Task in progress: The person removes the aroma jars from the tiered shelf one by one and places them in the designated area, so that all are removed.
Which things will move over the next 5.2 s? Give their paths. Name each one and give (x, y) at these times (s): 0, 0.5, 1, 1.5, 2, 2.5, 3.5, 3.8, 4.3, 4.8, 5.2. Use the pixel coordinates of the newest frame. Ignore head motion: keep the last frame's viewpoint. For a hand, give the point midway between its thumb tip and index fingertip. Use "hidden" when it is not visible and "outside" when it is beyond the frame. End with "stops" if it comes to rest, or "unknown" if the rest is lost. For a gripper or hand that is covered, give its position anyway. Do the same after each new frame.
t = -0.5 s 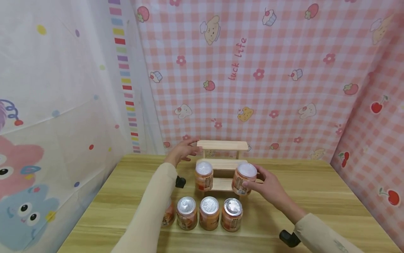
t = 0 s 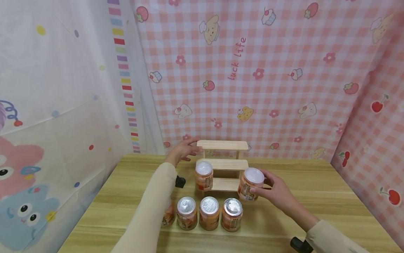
orange aroma jar with silver lid: (251, 184) (258, 194) (258, 206) (256, 215) stops
right hand: (249, 176) (255, 187) (256, 198) (254, 206) (253, 208) (252, 193) (227, 155) (219, 152) (207, 158) (203, 169) (201, 170)

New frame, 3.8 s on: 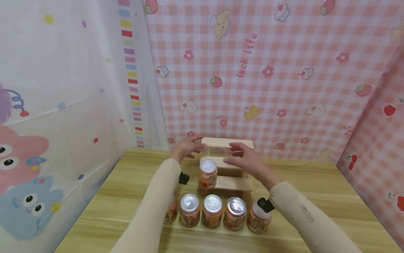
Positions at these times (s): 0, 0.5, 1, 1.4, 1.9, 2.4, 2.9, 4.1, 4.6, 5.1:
orange aroma jar with silver lid: (208, 174) (208, 174) (208, 173) (208, 174) (207, 173) (212, 165) (231, 164) (279, 182) (287, 196) (286, 211)
right hand: (225, 150) (213, 156) (208, 167) (206, 168) (205, 168) (210, 159) (230, 158) (278, 174) (286, 188) (284, 201)

